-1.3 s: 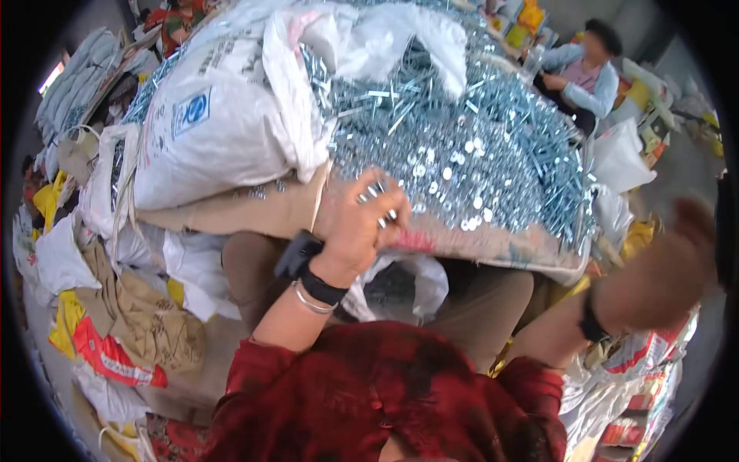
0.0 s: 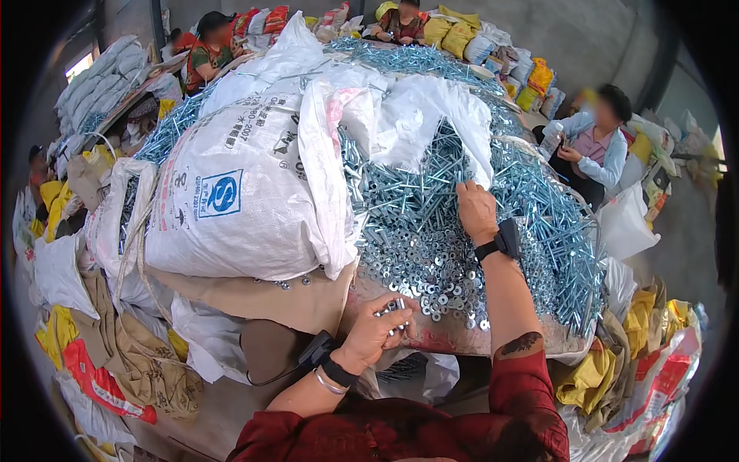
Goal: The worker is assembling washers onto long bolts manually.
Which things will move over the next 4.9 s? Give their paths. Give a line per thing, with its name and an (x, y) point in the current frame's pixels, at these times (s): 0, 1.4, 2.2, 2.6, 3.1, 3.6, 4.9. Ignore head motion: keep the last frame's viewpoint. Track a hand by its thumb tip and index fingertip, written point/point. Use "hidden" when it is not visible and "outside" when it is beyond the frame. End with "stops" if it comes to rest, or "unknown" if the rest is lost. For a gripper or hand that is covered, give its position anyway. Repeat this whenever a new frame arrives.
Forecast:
handful of short metal sleeves: (394, 316) (388, 327) (420, 357) (378, 335) (376, 329) (371, 333) (411, 362)
long steel bolt: hidden (420, 330) (431, 338) (379, 303) (375, 297) (374, 303) (448, 334)
left hand: (407, 309)/(412, 308) (391, 300)/(407, 302) (431, 335)/(432, 338) (390, 319)/(388, 318) (388, 314)/(388, 315) (387, 321)/(385, 323) (426, 374)/(423, 368)
right hand: (464, 196)/(463, 191) (428, 354)/(429, 345) (453, 317)/(454, 306) (460, 320)/(455, 314) (432, 299)/(431, 296) (427, 318)/(431, 311) (515, 313)/(508, 308)

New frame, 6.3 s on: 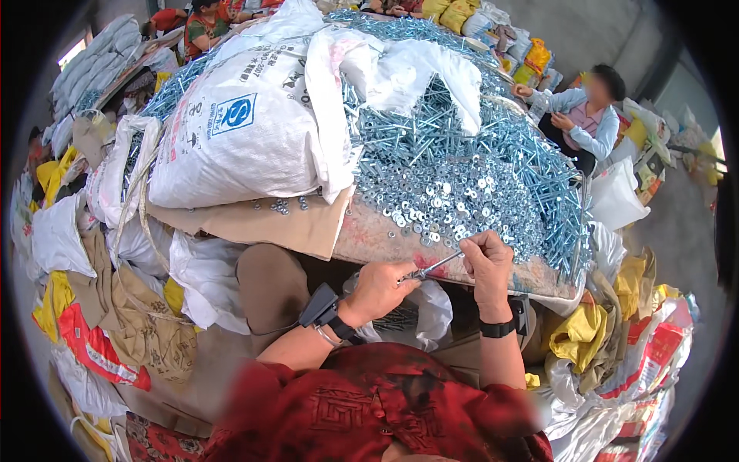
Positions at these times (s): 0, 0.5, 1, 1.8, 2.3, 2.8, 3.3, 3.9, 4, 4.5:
handful of short metal sleeves: (406, 278) (396, 261) (395, 270) (408, 294) (388, 271) (389, 270) (379, 253) (378, 258) (383, 262) (394, 293)
long steel bolt: (438, 264) (409, 257) (432, 248) (422, 315) hidden hidden hidden hidden hidden hidden
long steel bolt: hidden hidden hidden hidden hidden hidden hidden (415, 279) (417, 276) (403, 254)
left hand: (419, 284)/(416, 274) (408, 264)/(406, 251) (412, 276)/(409, 266) (424, 309)/(420, 305) (399, 252)/(409, 258) (393, 251)/(399, 260) (377, 232)/(393, 239) (395, 248)/(396, 253) (401, 252)/(401, 257) (405, 266)/(410, 268)
right hand: (463, 245)/(466, 249) (432, 260)/(403, 241) (459, 239)/(440, 240) (430, 305)/(436, 308) (419, 165)/(416, 162) (432, 162)/(434, 160) (436, 271)/(443, 264) (431, 298)/(432, 293) (426, 289)/(430, 281) (407, 263)/(413, 250)

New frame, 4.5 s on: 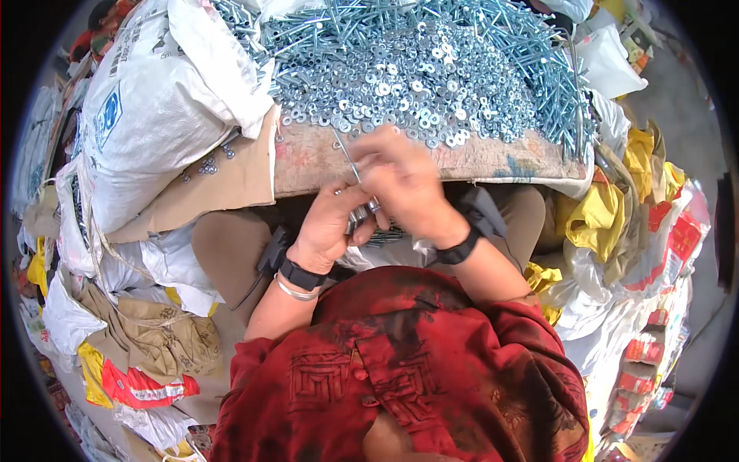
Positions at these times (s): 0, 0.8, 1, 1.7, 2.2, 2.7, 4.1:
handful of short metal sleeves: (359, 215) (342, 193) (344, 193) (324, 184) (338, 183) (351, 183) hidden
long steel bolt: (352, 165) (340, 149) (343, 147) (319, 143) (396, 162) (371, 139) (409, 168)
small metal washer: hidden hidden hidden hidden (423, 143) (364, 167) hidden
left hand: (361, 178)/(371, 178) (362, 173)/(359, 181) (364, 177)/(361, 181) (344, 168)/(343, 174) (366, 194)/(358, 191) (366, 190)/(364, 188) (386, 203)/(377, 193)
right hand: (357, 176)/(362, 156) (432, 111)/(436, 110) (440, 115)/(446, 112) (381, 148)/(382, 138) (426, 135)/(431, 140) (445, 94)/(432, 100) (433, 147)/(426, 142)

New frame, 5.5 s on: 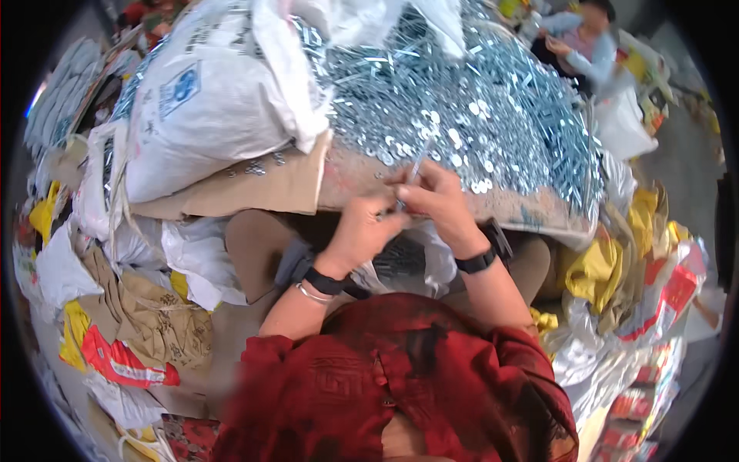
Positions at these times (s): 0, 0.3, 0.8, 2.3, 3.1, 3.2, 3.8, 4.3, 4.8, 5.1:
handful of short metal sleeves: (385, 213) (323, 177) (396, 220) (395, 253) (373, 210) (372, 208) (362, 206) (368, 217) (363, 218) (337, 199)
long steel bolt: (411, 177) (334, 143) (433, 192) (427, 246) hidden hidden hidden hidden hidden hidden
long steel bolt: hidden hidden hidden hidden hidden hidden (451, 193) (435, 184) (425, 198) (385, 195)
small metal washer: (400, 204) (334, 156) (415, 209) hidden hidden hidden hidden hidden hidden hidden
left hand: (409, 219)/(406, 214) (359, 180)/(349, 186) (411, 223)/(406, 212) (407, 275)/(400, 268) (375, 195)/(390, 180) (375, 193)/(391, 176) (363, 180)/(382, 175) (378, 188)/(407, 186) (367, 180)/(378, 183) (332, 169)/(344, 174)
right hand: (400, 190)/(396, 189) (410, 206)/(395, 180) (430, 172)/(423, 188) (421, 250)/(426, 259) (552, 118)/(555, 116) (554, 121)/(556, 120) (508, 189)/(495, 180) (488, 167)/(473, 166) (468, 191)/(459, 185) (415, 217)/(414, 216)

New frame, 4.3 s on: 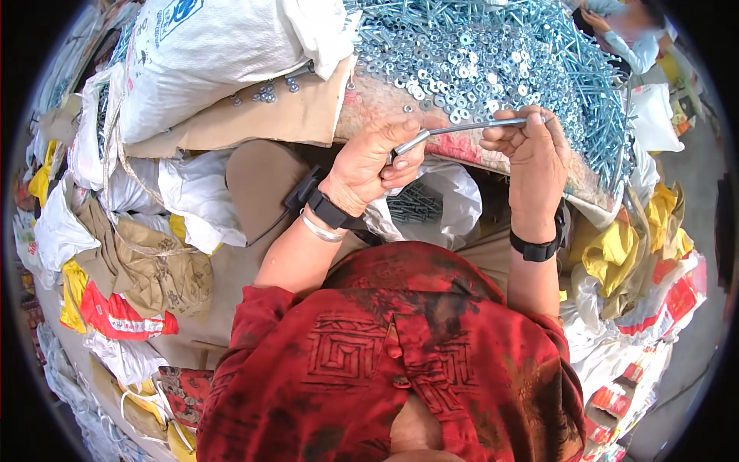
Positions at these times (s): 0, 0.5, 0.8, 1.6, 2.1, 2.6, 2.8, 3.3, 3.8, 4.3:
handful of short metal sleeves: (395, 152) (387, 153) (359, 129) (374, 138) (367, 140) (377, 131) (384, 137) (401, 152) (417, 167) (421, 172)
long steel bolt: (476, 125) (463, 138) (416, 130) (359, 82) (354, 86) (395, 91) (436, 129) (453, 130) (455, 138) (456, 146)
small metal washer: hidden hidden hidden hidden hidden hidden (466, 109) (435, 141) (434, 157) (437, 162)
left hand: (410, 120)/(442, 122) (395, 111)/(407, 116) (355, 95)/(368, 102) (387, 100)/(390, 114) (376, 99)/(380, 112) (395, 132)/(389, 135) (412, 153)/(400, 146) (430, 157)/(426, 147) (427, 171)/(426, 166) (433, 180)/(429, 176)
right hand: (537, 117)/(520, 112) (517, 138)/(506, 130) (448, 159)/(447, 157) (443, 99)/(438, 93) (420, 114)/(423, 107) (433, 110)/(435, 107) (478, 102)/(474, 105) (495, 107)/(478, 113) (527, 137)/(526, 136) (544, 129)/(545, 129)

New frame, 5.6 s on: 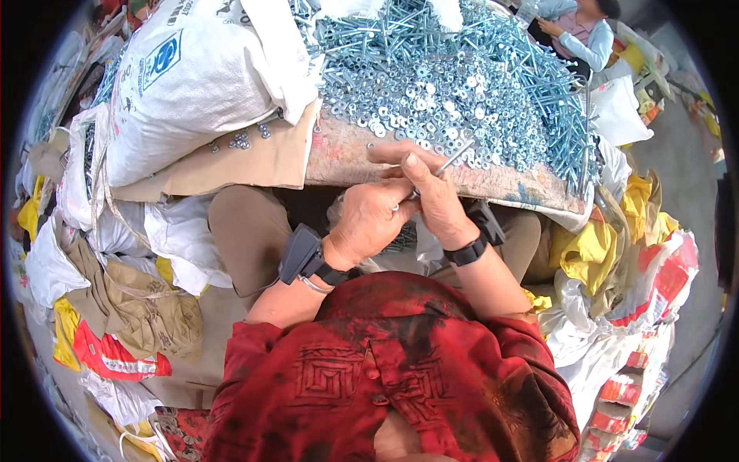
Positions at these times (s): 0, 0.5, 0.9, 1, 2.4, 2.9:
long steel bolt: (445, 165) (414, 138) (439, 169) (446, 174) hidden hidden
small metal washer: hidden (397, 162) (410, 184) hidden hidden hidden
left hand: (417, 204)/(411, 196) (395, 180)/(382, 179) (405, 198)/(395, 193) (412, 203)/(404, 196) (396, 174)/(405, 175) (367, 153)/(387, 164)
right hand: (406, 160)/(382, 156) (457, 140)/(430, 152) (423, 159)/(425, 177) (425, 168)/(437, 189) (408, 52)/(397, 46) (524, 164)/(508, 154)

